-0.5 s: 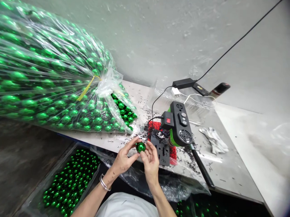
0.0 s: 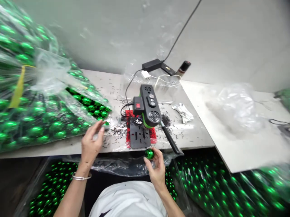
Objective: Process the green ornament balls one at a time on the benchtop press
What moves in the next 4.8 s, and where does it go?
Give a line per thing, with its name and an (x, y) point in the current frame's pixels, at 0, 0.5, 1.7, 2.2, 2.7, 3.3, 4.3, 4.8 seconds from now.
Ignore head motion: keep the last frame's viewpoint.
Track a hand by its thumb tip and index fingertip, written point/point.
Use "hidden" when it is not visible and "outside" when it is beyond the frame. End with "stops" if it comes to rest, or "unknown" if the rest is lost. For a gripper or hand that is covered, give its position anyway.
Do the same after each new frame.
green ornament ball: (150, 154) (164, 160) hidden hidden hidden hidden hidden hidden
green ornament ball: hidden hidden (105, 112) (105, 112) (119, 124) (140, 132) stops
black press lever handle: (171, 140) (171, 140) (171, 140) (171, 140) (171, 140) (170, 140) (170, 144) (159, 146)
left hand: (104, 129)/(103, 120) (108, 122)/(108, 119) (104, 116)/(105, 111) (107, 115)/(108, 108) (118, 123)/(120, 124) (141, 136)/(140, 129) stops
right hand: (146, 158)/(151, 149) (161, 161)/(166, 155) unknown

